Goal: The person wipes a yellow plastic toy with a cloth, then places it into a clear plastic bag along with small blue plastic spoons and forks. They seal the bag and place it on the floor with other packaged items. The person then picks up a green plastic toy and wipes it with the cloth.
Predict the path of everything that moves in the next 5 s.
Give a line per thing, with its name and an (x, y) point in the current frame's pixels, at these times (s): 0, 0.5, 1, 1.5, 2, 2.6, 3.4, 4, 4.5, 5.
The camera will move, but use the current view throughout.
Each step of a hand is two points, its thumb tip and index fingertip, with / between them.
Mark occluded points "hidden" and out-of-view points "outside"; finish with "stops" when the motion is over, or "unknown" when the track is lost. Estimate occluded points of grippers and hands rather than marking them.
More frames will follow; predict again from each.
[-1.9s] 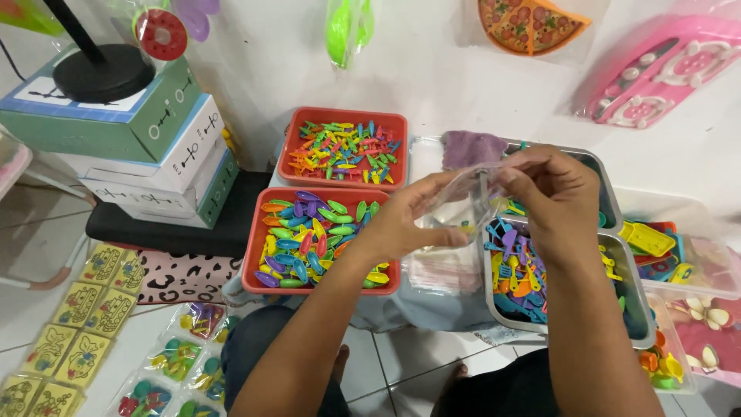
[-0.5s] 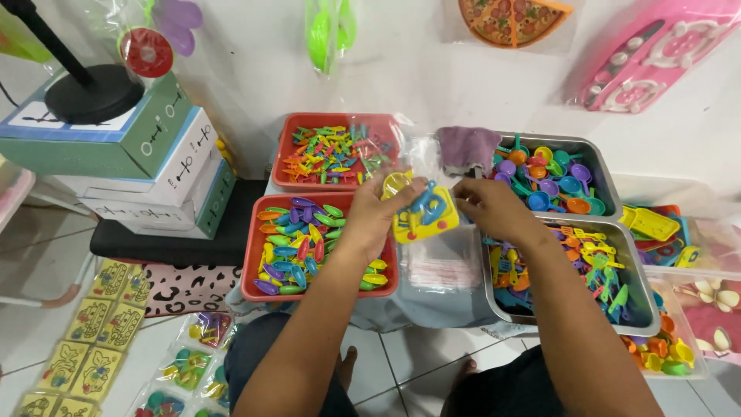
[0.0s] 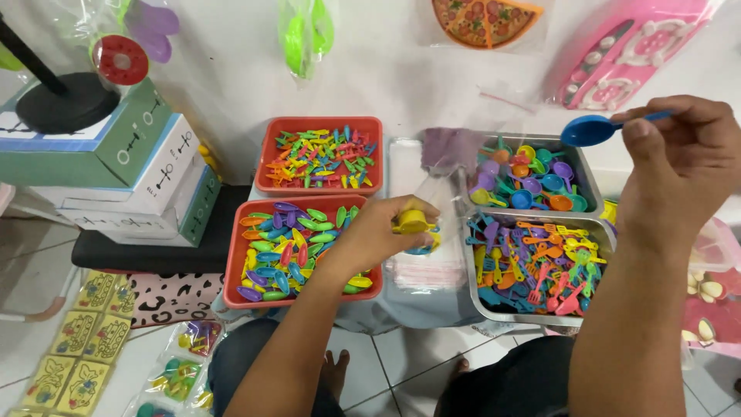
clear plastic bag: (457, 174) (497, 193) (474, 193) (443, 177) (453, 180) (451, 158) (426, 149) (419, 154) (437, 194) (419, 190)
yellow toy stove with small utensils: (417, 234) (430, 238) (430, 240) (424, 239) (423, 253) (406, 230) (422, 222) (428, 219) (446, 218) (416, 200)
blue toy pan: (593, 130) (561, 148) (498, 182) (455, 177) (460, 190) (424, 205) (438, 203) (441, 204) (449, 203) (431, 194)
left hand: (425, 244)/(434, 217) (435, 253)/(446, 229) (432, 247)/(445, 220) (433, 238)/(439, 206) (438, 240)/(442, 211) (414, 227)/(414, 194) (396, 179)/(401, 172) (392, 180)/(384, 154) (400, 192)/(369, 143) (387, 178)/(388, 170)
right hand: (627, 125)/(667, 108) (581, 146)/(611, 133) (538, 157)/(546, 135) (481, 152)/(468, 139) (486, 148)/(492, 149) (450, 183)/(448, 158) (457, 179)/(451, 169) (461, 178)/(461, 159) (463, 179)/(470, 151) (457, 181)/(458, 168)

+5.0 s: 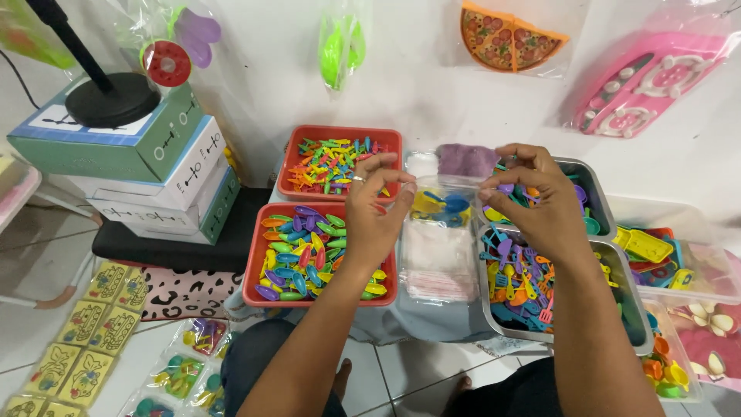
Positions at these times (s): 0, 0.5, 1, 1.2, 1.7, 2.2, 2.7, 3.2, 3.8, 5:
clear plastic bag: (443, 199) (474, 220) (449, 191) (446, 187) (417, 206) (402, 199) (402, 192) (410, 209) (155, 367) outside
yellow toy stove with small utensils: (440, 208) (477, 243) (455, 215) (450, 211) (428, 229) (404, 220) (405, 220) (417, 232) (174, 376) outside
blue toy pan: (455, 204) (483, 214) (463, 178) (459, 175) (427, 192) (425, 191) (423, 189) (420, 188) (155, 343) outside
left hand: (414, 186)/(415, 178) (462, 246)/(462, 213) (441, 196)/(443, 191) (442, 198)/(441, 190) (366, 189)/(413, 177) (394, 186)/(429, 177) (398, 187)/(432, 183) (405, 189)/(406, 169) (189, 382)/(184, 356) outside
right hand: (480, 193)/(482, 180) (500, 178)/(503, 170) (479, 219)/(475, 165) (462, 225)/(476, 152) (443, 224)/(463, 170) (399, 227)/(396, 180) (402, 226)/(395, 180) (443, 215)/(436, 213) (324, 386)/(312, 347) unknown

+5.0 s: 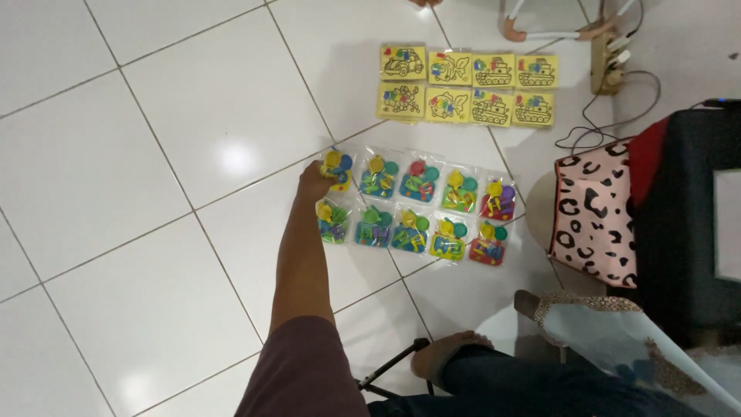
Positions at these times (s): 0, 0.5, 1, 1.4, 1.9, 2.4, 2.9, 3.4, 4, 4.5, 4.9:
clear plastic bag: (337, 169) (347, 160) (360, 169) (346, 257) hidden hidden hidden hidden hidden hidden hidden
yellow toy stove with small utensils: (338, 178) (348, 170) (359, 178) (345, 269) hidden hidden hidden hidden hidden hidden hidden
blue toy pan: (345, 162) (356, 153) (367, 164) (356, 247) hidden hidden hidden hidden hidden hidden hidden
left hand: (337, 182)/(326, 169) (344, 174)/(324, 151) (366, 181)/(349, 156) (522, 238)/(534, 202) outside outside outside outside outside unknown

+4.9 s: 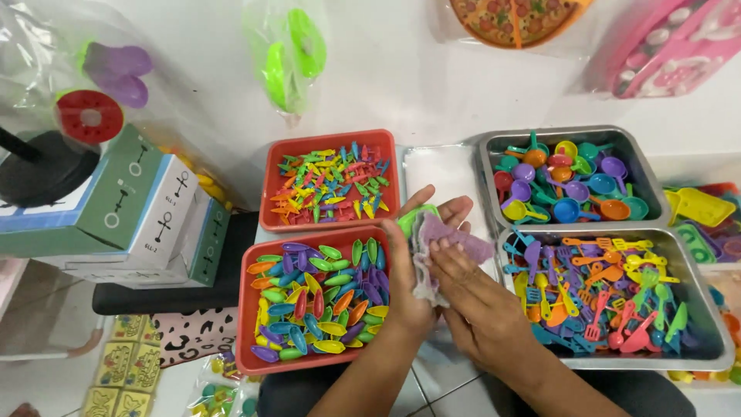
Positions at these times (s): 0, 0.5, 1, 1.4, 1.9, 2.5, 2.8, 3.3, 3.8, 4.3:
green toy stove: (418, 226) (438, 257) (459, 290) (415, 235) (471, 246) (459, 278) (455, 291) (448, 281) (414, 241) (399, 236)
purple cloth: (446, 249) (464, 233) (448, 240) (430, 263) (498, 252) (462, 247) (471, 251) (466, 242) (435, 259) (433, 280)
left hand: (379, 228)/(432, 191) (441, 237)/(479, 225) (426, 234)/(463, 207) (376, 250)/(426, 190) (474, 267)/(478, 205) (451, 251)/(481, 225) (459, 255)/(469, 268) (435, 227)/(463, 236) (403, 214)/(420, 185) (345, 221)/(395, 201)
right hand: (450, 300)/(432, 258) (467, 286)/(462, 259) (467, 284)/(461, 258) (451, 304)/(445, 277) (505, 265)/(495, 227) (462, 296)/(457, 269) (483, 285)/(461, 239) (486, 274)/(472, 226) (468, 306)/(444, 255) (437, 331)/(413, 293)

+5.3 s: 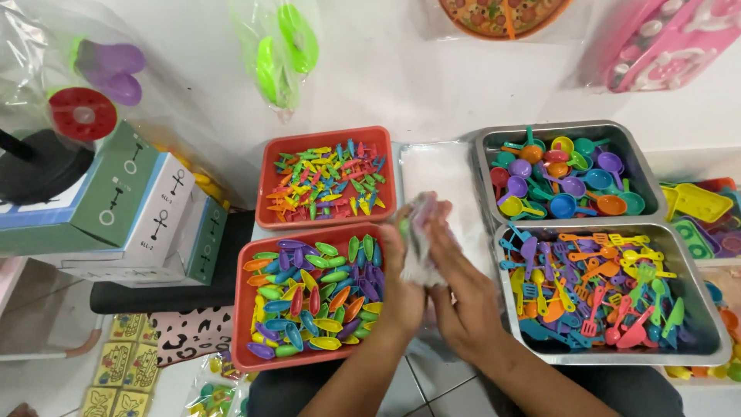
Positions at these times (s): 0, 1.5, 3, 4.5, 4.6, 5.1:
green toy stove: (405, 232) (452, 213) (442, 216) (443, 243) stops
purple cloth: (420, 241) (445, 245) (449, 256) (466, 244) (473, 238) (477, 239)
left hand: (383, 229)/(430, 195) (428, 225)/(453, 191) (412, 225)/(430, 237) (435, 222)/(442, 266) (422, 220)/(440, 267) (424, 224)/(430, 245)
right hand: (437, 291)/(427, 248) (467, 268)/(443, 241) (466, 280)/(443, 248) (488, 251)/(465, 229) stops

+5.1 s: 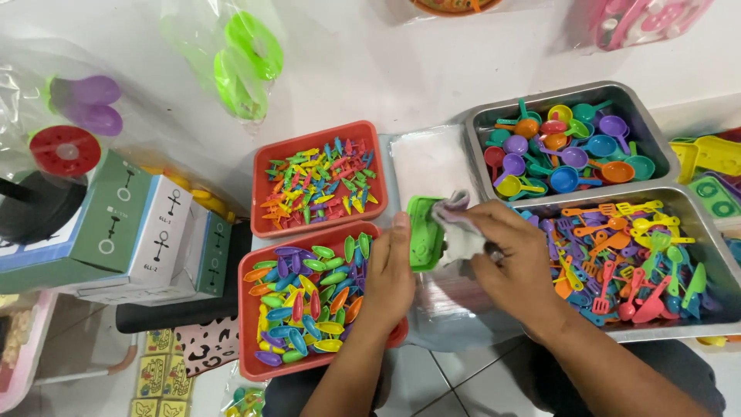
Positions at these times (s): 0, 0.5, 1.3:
green toy stove: (425, 233) (424, 215) (432, 213)
purple cloth: (459, 229) (432, 252) (433, 257)
left hand: (404, 221)/(417, 239) (402, 211)/(411, 218) (403, 231)/(419, 223)
right hand: (477, 241)/(449, 225) (462, 256)/(422, 239) (461, 273)/(429, 244)

